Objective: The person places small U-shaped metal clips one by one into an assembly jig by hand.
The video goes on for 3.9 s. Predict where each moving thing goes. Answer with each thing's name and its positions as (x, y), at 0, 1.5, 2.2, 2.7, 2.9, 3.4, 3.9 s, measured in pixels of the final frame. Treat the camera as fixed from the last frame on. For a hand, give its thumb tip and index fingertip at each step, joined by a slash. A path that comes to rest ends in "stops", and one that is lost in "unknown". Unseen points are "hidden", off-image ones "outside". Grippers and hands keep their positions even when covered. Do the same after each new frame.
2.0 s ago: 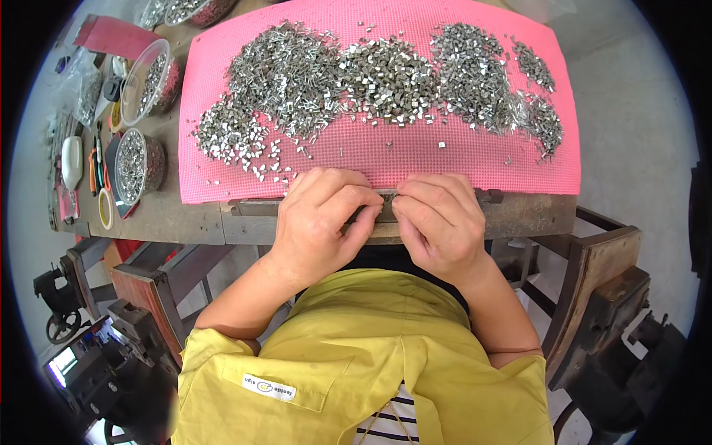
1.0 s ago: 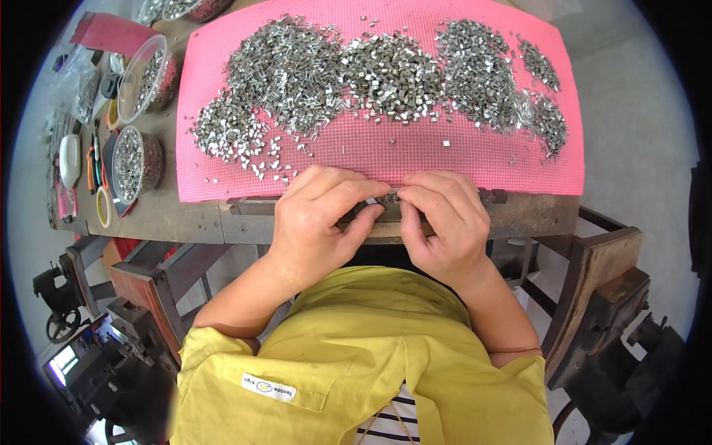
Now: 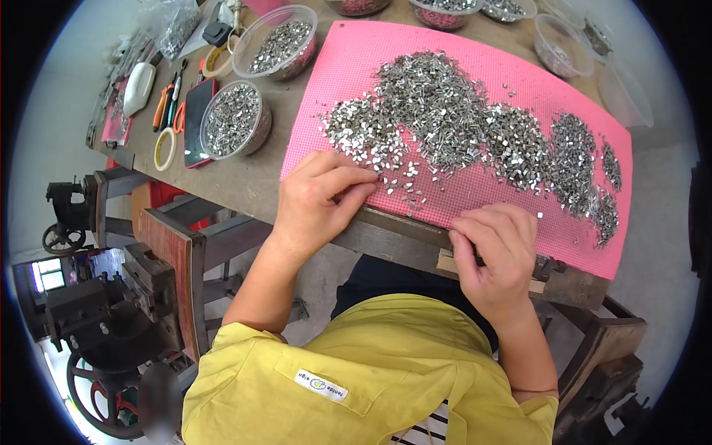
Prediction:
small U-shaped metal clip: hidden (370, 188) (370, 188) (338, 207) hidden hidden hidden
small U-shaped metal clip: hidden hidden hidden (517, 230) (532, 257) (501, 255) hidden
left hand: (365, 183)/(369, 171) (358, 194)/(356, 177) (334, 222)/(332, 210) (331, 212)/(330, 207) (323, 206)/(323, 203) (434, 196)/(436, 190) (435, 195)/(436, 194)
right hand: (458, 234)/(460, 223) (400, 188)/(403, 187) (398, 181)/(400, 180) (521, 232)/(523, 229) (536, 259)/(539, 257) (506, 264)/(512, 255) (503, 266)/(506, 251)

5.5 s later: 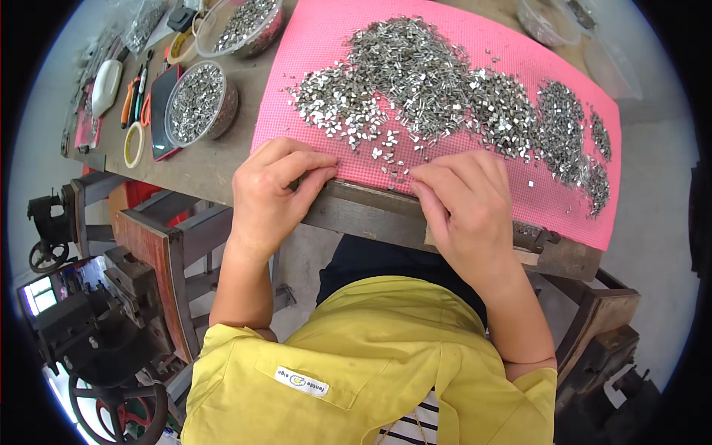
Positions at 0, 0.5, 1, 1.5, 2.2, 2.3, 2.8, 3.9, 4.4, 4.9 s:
left hand: (326, 170)/(328, 158) (336, 168)/(337, 155) (332, 166)/(336, 153) (337, 170)/(337, 157) (339, 161)/(343, 153) (341, 160)/(344, 154) (343, 165)/(343, 156) (423, 203)/(426, 197) (482, 228)/(492, 221) (481, 228)/(491, 224)
right hand: (419, 189)/(420, 176) (391, 158)/(384, 151) (393, 153)/(387, 149) (386, 161)/(391, 160) (424, 161)/(427, 160) (416, 159)/(420, 159) (405, 154)/(408, 154) (532, 230)/(536, 224) (505, 237)/(514, 228) (507, 239)/(514, 228)

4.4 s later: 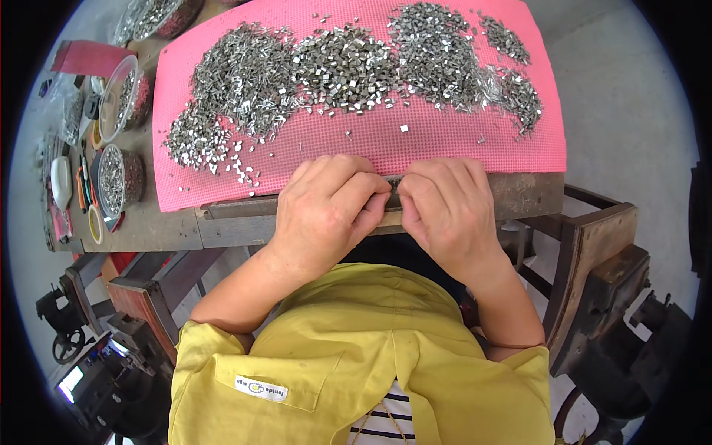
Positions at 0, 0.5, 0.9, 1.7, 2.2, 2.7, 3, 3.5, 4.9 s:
long dark metal assembly jig: (393, 196) (393, 196) (393, 196) (340, 203) (340, 207) (331, 200) stops
left hand: (376, 197)/(378, 187) (374, 198)/(378, 190) (377, 196)/(384, 180) (280, 216)/(279, 205) (277, 225)/(283, 227) (285, 213)/(284, 203) (289, 221)/(287, 199) (302, 197)/(306, 180) (313, 138)/(308, 130)
right hand: (409, 197)/(410, 185) (411, 200)/(408, 186) (413, 196)/(415, 186) (427, 213)/(432, 181) (428, 214)/(433, 190) (429, 205)/(435, 173) (367, 145)/(375, 94) (362, 185)/(366, 145) (395, 146)/(387, 135)

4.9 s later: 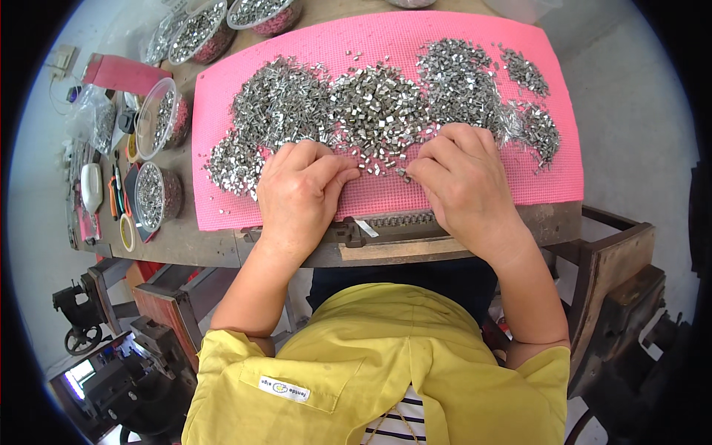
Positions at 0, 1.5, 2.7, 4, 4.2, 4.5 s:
left hand: (348, 170)/(344, 164) (367, 230)/(372, 222) (363, 188)/(359, 168) (350, 185)/(353, 180) (350, 182)/(351, 176) (354, 182)/(352, 175)
right hand: (424, 180)/(417, 170) (391, 230)/(393, 228) (449, 191)/(443, 177) (448, 170)/(447, 164) (438, 174)/(437, 168) (434, 176)/(434, 170)

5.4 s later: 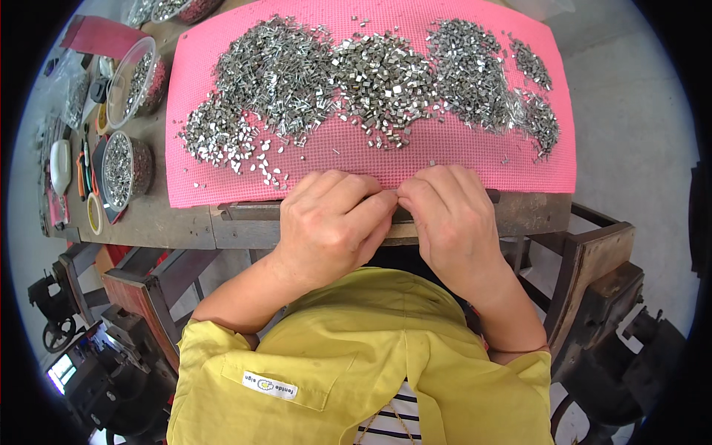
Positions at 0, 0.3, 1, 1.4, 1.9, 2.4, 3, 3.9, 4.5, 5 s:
left hand: (383, 208)/(389, 199) (383, 207)/(387, 195) (369, 148)/(372, 140) (355, 161)/(360, 152) (362, 163)/(369, 144) (351, 166)/(354, 157) (361, 164)/(363, 151) (364, 163)/(366, 156) (359, 162)/(362, 155) (389, 191)/(390, 182)
right hand: (410, 204)/(411, 196) (414, 210)/(413, 202) (408, 154)/(410, 144) (419, 153)/(414, 144) (414, 151)/(420, 144) (413, 154)/(413, 144) (415, 149)/(413, 139) (419, 153)/(422, 147) (444, 202)/(444, 193) (441, 209)/(435, 196)

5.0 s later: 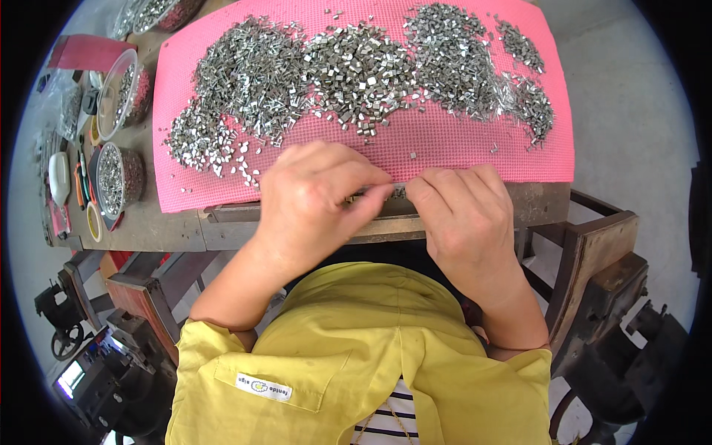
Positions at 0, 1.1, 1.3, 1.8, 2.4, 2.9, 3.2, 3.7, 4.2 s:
small U-shaped metal clip: hidden hidden hidden hidden hidden (375, 134) (375, 134) (373, 135) (435, 170)
left hand: (373, 185)/(373, 177) (351, 155)/(352, 136) (351, 144)/(355, 129) (349, 146)/(349, 138) (342, 167)/(343, 153) (340, 168)/(341, 154) (341, 167)/(340, 154) (339, 168)/(340, 157) (371, 184)/(371, 175)
right hand: (428, 203)/(421, 190) (451, 138)/(443, 125) (440, 119)/(428, 107) (429, 114)/(427, 105) (393, 141)/(393, 132) (394, 143)/(389, 134) (395, 139)/(390, 129) (393, 141)/(389, 128) (443, 170)/(443, 164)

